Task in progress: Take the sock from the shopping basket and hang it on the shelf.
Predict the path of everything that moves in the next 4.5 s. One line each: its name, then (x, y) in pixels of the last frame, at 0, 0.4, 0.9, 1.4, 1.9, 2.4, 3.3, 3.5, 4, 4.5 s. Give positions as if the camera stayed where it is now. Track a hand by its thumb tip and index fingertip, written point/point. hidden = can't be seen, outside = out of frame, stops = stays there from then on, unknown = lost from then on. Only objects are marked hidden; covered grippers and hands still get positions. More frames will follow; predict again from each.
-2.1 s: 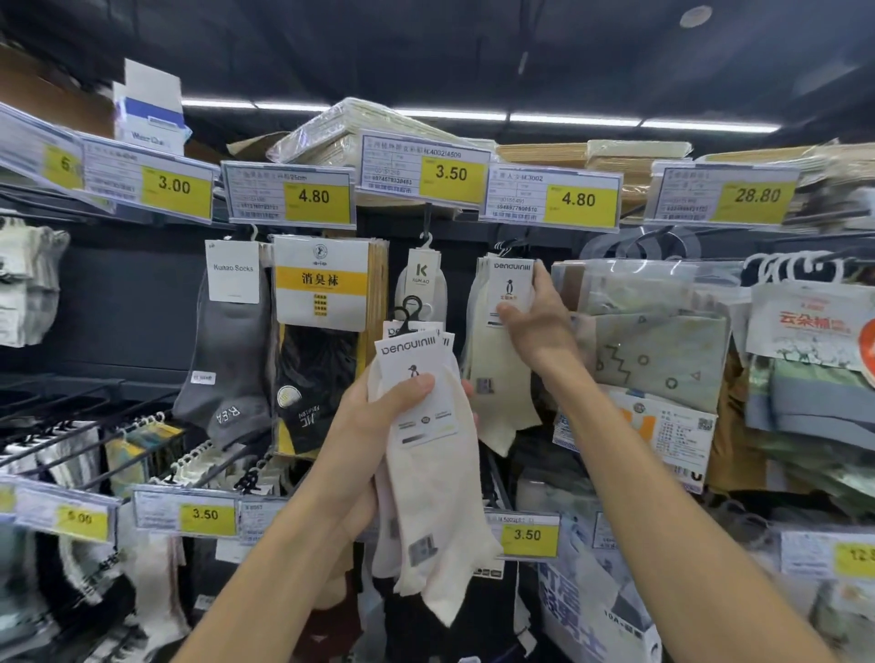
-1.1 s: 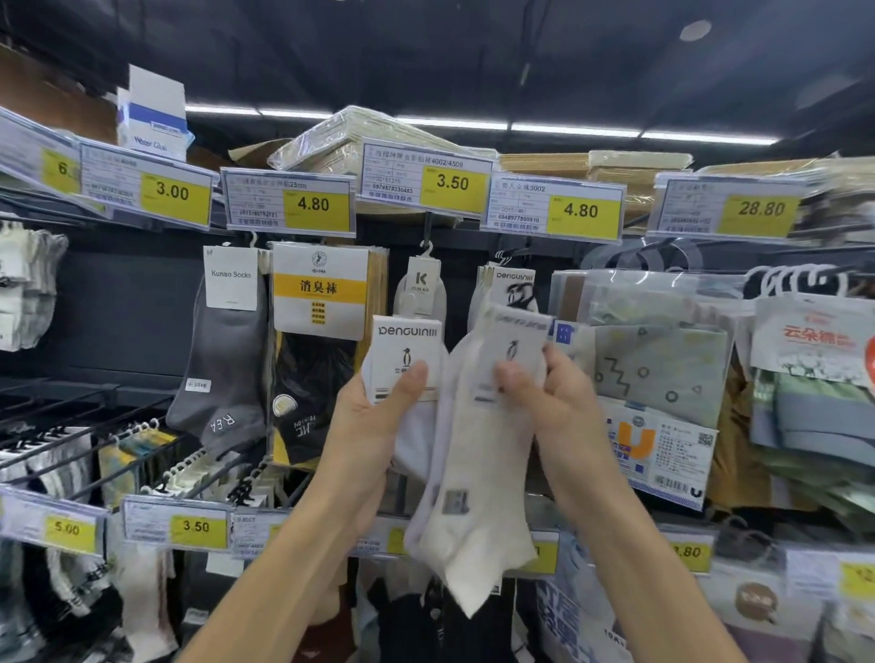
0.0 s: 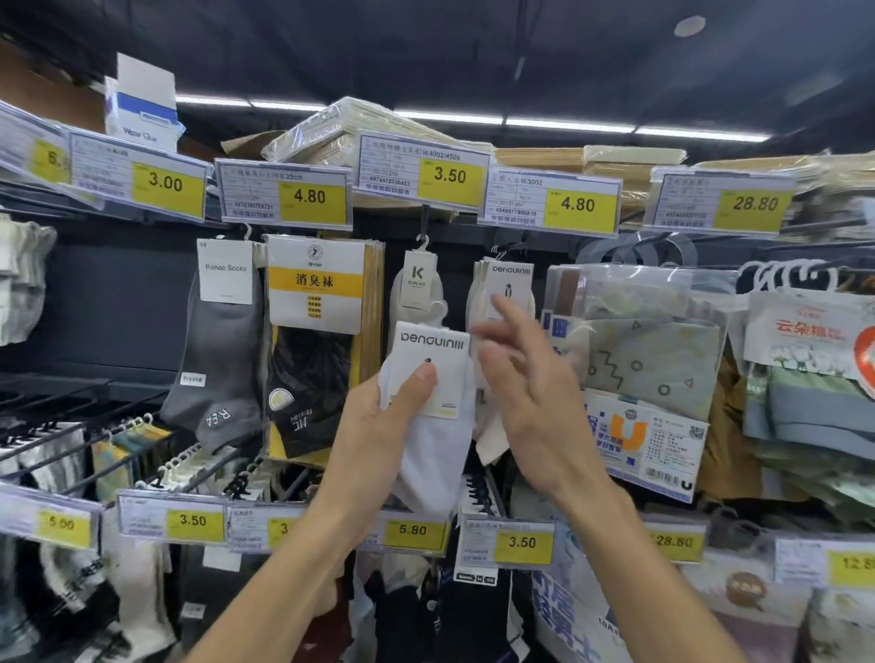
white penguin-label ankle socks: (432, 421) (511, 392) (496, 358) hidden hidden hidden hidden hidden hidden hidden
left hand: (432, 363)/(458, 355) (465, 429)/(451, 471) (467, 481)/(471, 491) outside unknown
right hand: (477, 342)/(488, 290) (558, 299)/(566, 263) (531, 331)/(551, 266) outside unknown

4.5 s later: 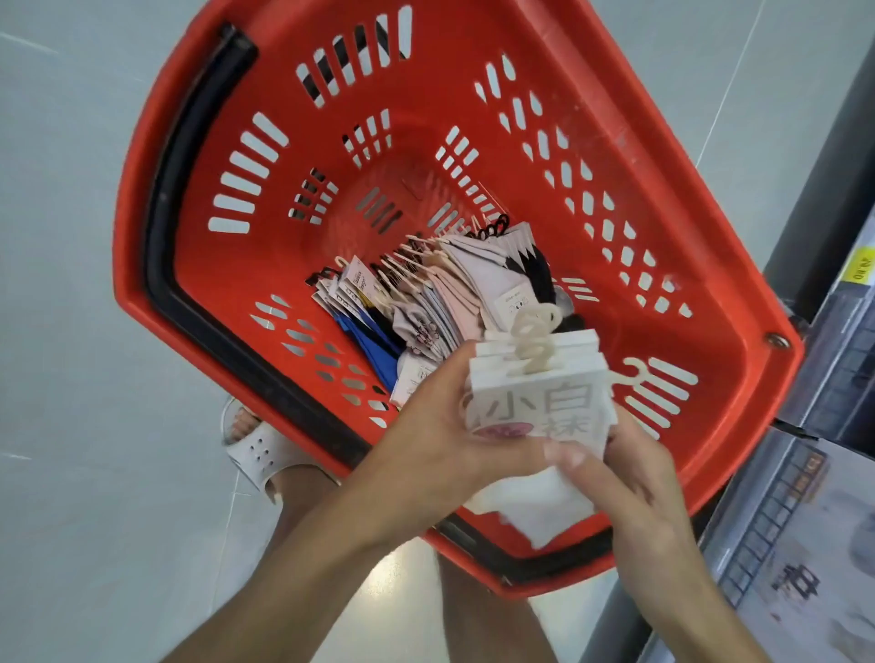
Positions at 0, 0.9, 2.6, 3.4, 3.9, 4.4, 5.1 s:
light grey kunao socks: (492, 280) (412, 312) hidden hidden hidden hidden hidden
white socks with pink sticker: (539, 437) (387, 505) hidden hidden hidden hidden hidden
left hand: (571, 460)/(548, 366) (470, 554)/(455, 433) unknown
right hand: (551, 438)/(523, 390) (406, 332)/(430, 246) unknown

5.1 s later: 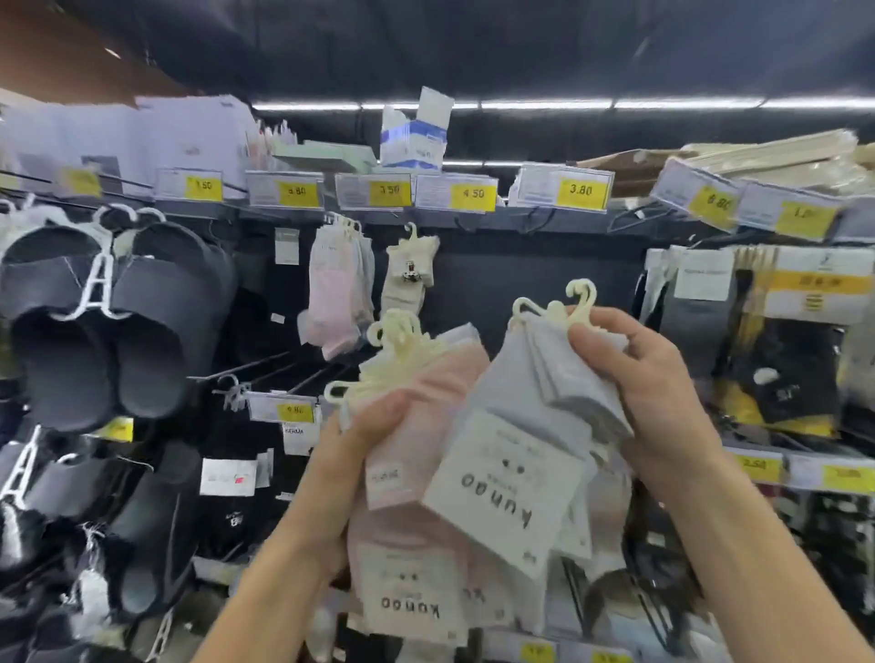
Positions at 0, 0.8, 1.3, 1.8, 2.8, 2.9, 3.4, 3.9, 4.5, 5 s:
light grey kunao socks: (526, 437) (397, 274) (352, 265) (352, 265) hidden hidden hidden hidden hidden hidden
pink kunao socks: (407, 485) (346, 399) (325, 371) (333, 374) (388, 271) (391, 274) (341, 267) stops
light grey kunao socks: hidden hidden (304, 341) (282, 334) (270, 359) (254, 349) (247, 343) (264, 344) (269, 352) (276, 350)
right hand: (570, 330)/(558, 322) (406, 232)/(407, 218) (338, 288)/(346, 277) (349, 329)/(354, 308) (401, 234)/(390, 225) (401, 239)/(393, 227) (326, 289)/(325, 276) (354, 337)/(341, 304) (358, 339)/(352, 330) (359, 323)/(356, 317)

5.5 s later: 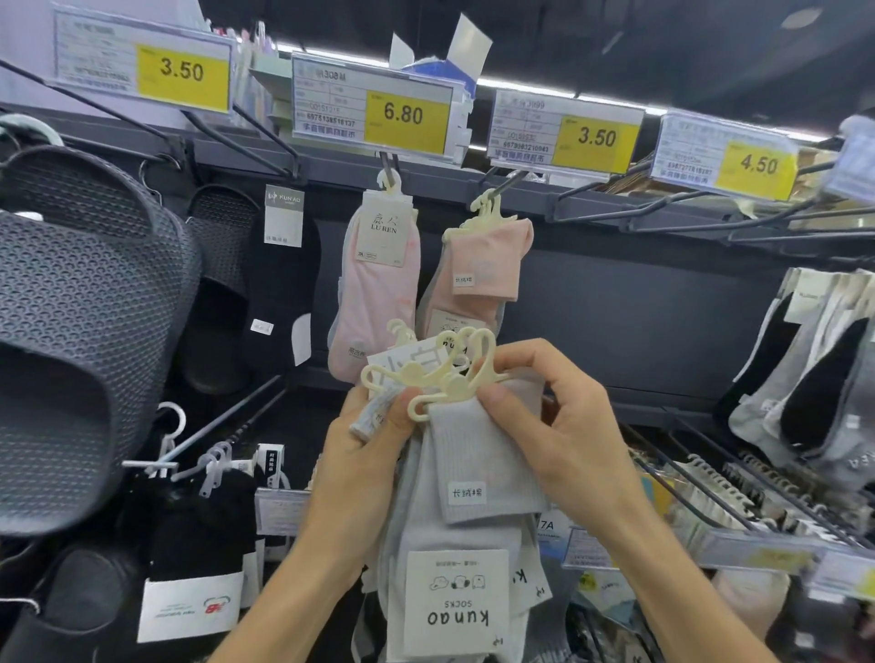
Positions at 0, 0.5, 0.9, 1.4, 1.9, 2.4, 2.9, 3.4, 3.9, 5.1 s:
light grey kunao socks: (472, 513) (501, 428) (487, 284) (469, 277) (469, 277) (469, 277) hidden hidden hidden hidden
grey cartoon kunao socks: hidden (399, 437) (441, 514) (442, 509) (474, 455) (507, 289) (495, 282) stops
white socks with pink sticker: hidden hidden hidden hidden (388, 500) (416, 509) (459, 502) (657, 497) (693, 488) (559, 294)
white socks with pink sticker: hidden hidden hidden hidden hidden hidden hidden (557, 387) (635, 343) (575, 306)
left hand: (417, 390)/(421, 382) (388, 390)/(406, 384) (393, 397)/(413, 383) (386, 404)/(405, 386) (391, 396)/(413, 398) (397, 427)/(369, 339) (478, 423)/(424, 342) (621, 388)/(581, 335) (681, 337)/(657, 326) (589, 339)/(574, 327)
right hand: (482, 386)/(482, 372) (545, 314)/(553, 282) (516, 204)/(512, 181) (513, 260)/(514, 219) (488, 361)/(487, 354) (518, 214)/(517, 182) (504, 329)/(512, 297) (676, 386)/(692, 339) (686, 373)/(692, 329) (570, 259)/(575, 219)

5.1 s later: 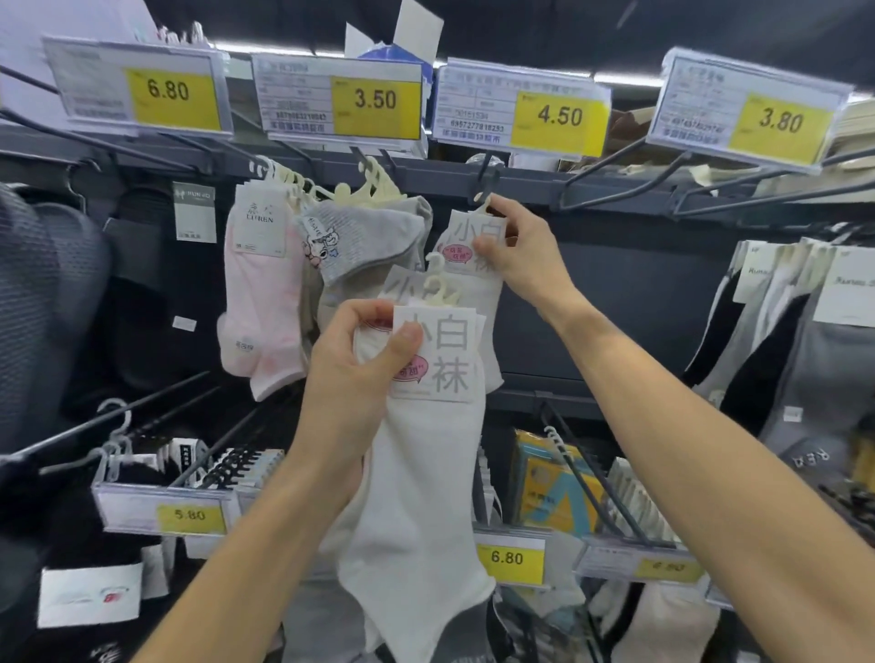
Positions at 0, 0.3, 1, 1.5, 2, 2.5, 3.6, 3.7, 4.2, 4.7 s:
white socks with pink sticker: (424, 478) (422, 467) (497, 340) (477, 317) (450, 241) (450, 241) hidden hidden hidden hidden
white socks with pink sticker: (403, 290) (397, 283) (409, 411) (414, 408) (450, 362) (485, 312) hidden hidden hidden hidden
left hand: (418, 325)/(408, 313) (422, 320)/(405, 307) (411, 316)/(407, 298) (414, 332)/(417, 306) (443, 359)/(452, 329) (453, 454)/(456, 431) unknown
right hand: (478, 242)/(486, 199) (482, 236)/(486, 232) (526, 220)/(520, 192) (491, 236)/(495, 199) (502, 257)/(500, 222) (525, 222)/(522, 196) unknown

